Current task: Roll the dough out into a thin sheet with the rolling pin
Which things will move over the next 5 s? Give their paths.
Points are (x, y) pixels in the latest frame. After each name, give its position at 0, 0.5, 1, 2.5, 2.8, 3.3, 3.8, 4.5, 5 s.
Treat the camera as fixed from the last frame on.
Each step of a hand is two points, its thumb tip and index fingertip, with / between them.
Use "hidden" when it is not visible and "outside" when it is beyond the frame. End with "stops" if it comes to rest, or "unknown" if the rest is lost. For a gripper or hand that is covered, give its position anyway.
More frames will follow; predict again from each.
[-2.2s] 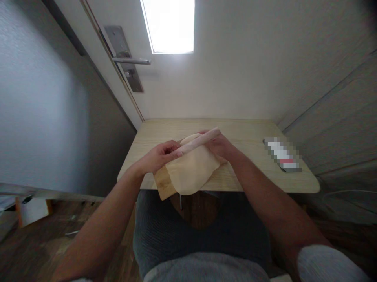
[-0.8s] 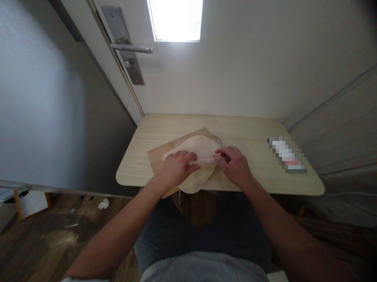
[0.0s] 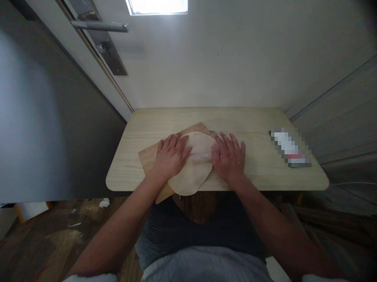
wooden rolling pin: (199, 157) (199, 150) (201, 161) (198, 145) (197, 141) (199, 155) (196, 140) (200, 153) (197, 150)
left hand: (190, 149)/(188, 138) (188, 141)/(187, 132) (191, 160)/(189, 144) (187, 139)/(186, 130) (186, 134)/(185, 126) (190, 150)/(187, 138) (186, 132)/(186, 124) (193, 153)/(188, 139) (198, 158)/(190, 134)

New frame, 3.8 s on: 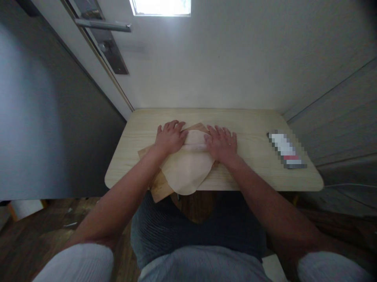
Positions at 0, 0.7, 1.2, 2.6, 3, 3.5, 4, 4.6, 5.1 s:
wooden rolling pin: (196, 140) (200, 152) (197, 150) (198, 150) (196, 139) (195, 136) (196, 137) (198, 148) (199, 149)
left hand: (186, 132)/(186, 124) (193, 153)/(188, 139) (197, 158)/(190, 134) (192, 148)/(189, 135) (189, 132)/(187, 123) (189, 127)/(188, 120) (191, 134)/(187, 124) (192, 148)/(188, 136) (192, 149)/(189, 136)
right hand: (208, 136)/(209, 127) (211, 149)/(214, 136) (209, 141)/(210, 131) (207, 145)/(211, 133) (204, 134)/(207, 124) (203, 128)/(205, 121) (204, 135)/(207, 125) (206, 149)/(211, 136) (207, 150)/(212, 138)

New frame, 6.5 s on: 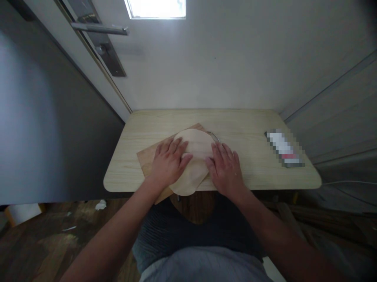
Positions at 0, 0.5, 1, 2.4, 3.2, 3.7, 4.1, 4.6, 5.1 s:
wooden rolling pin: (199, 157) (199, 163) (201, 149) (200, 149) (198, 146) (199, 165) (207, 155) (206, 158) (207, 154)
left hand: (191, 157)/(188, 143) (190, 171)/(188, 153) (194, 143)/(192, 131) (192, 146)/(190, 133) (192, 142)/(190, 130) (187, 172)/(190, 159) (185, 163)/(185, 148) (207, 185)/(207, 173) (210, 179)/(206, 172)
right hand: (208, 161)/(212, 145) (207, 178)/(215, 157) (210, 147)/(212, 137) (207, 150)/(212, 138) (205, 140)/(208, 129) (208, 178)/(213, 162) (217, 170)/(218, 165) (211, 169)/(210, 170) (213, 165)/(210, 168)

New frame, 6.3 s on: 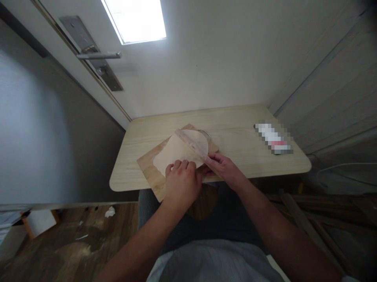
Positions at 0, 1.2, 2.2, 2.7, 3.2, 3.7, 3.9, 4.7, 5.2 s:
pale dough sheet: (182, 154) (181, 153) (180, 146) (170, 142) (160, 128) (177, 158) (178, 159) (179, 162) (181, 162)
wooden rolling pin: (195, 148) (215, 142) (207, 143) stops
left hand: (196, 172)/(195, 173) (176, 177)/(179, 174) (165, 147)/(167, 146) (153, 131)/(156, 133) (130, 113)/(131, 114) (167, 172)/(172, 170) (178, 168)/(183, 167) (167, 183)/(170, 177) (162, 176)/(167, 174)
right hand: (202, 159)/(204, 161) (221, 148)/(223, 145) (197, 145)/(194, 146) (189, 129)/(189, 131) (175, 111)/(176, 112) (200, 153)/(198, 153) (209, 160)/(206, 158) (190, 173)/(189, 178) (197, 178)/(190, 175)

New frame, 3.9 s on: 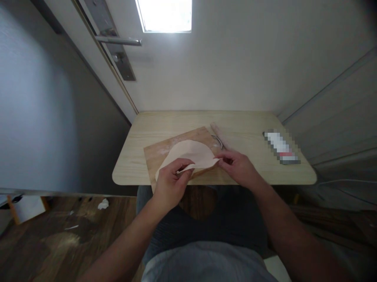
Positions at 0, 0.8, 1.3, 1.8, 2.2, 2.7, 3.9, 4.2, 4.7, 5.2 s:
wooden rolling pin: (226, 143) (226, 143) (226, 143) (226, 143) (226, 143) (229, 142) (199, 148) (199, 149) (197, 148) (196, 145)
left hand: (190, 167)/(195, 167) (174, 182)/(178, 176) (169, 173)/(175, 172) (168, 168)/(173, 167) (160, 171)/(169, 165) (165, 172)/(172, 167) (181, 141)/(180, 136) (184, 144)/(184, 137) (186, 138)/(185, 132) (185, 134)/(184, 130)
right hand: (219, 162)/(215, 160) (201, 173)/(198, 178) (205, 179)/(198, 175) (206, 177)/(203, 172) (225, 171)/(224, 167) (233, 151)/(233, 150) (211, 158)/(210, 149) (212, 145)/(212, 139) (211, 140)/(211, 132) (210, 137)/(211, 130)

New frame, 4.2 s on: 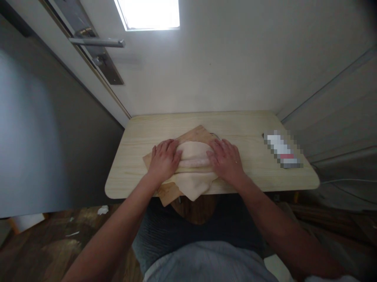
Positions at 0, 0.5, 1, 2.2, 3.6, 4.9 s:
wooden rolling pin: (194, 161) (193, 159) (192, 155) (194, 153) (194, 152) (193, 146)
left hand: (180, 153)/(179, 144) (181, 145)/(180, 138) (180, 141)/(180, 136) (185, 142)/(184, 137) (185, 142)/(182, 134) (184, 137)/(182, 133)
right hand: (209, 153)/(209, 145) (208, 146)/(208, 137) (207, 142)/(207, 134) (206, 142)/(206, 133) (205, 142)/(206, 132) (204, 138)/(206, 129)

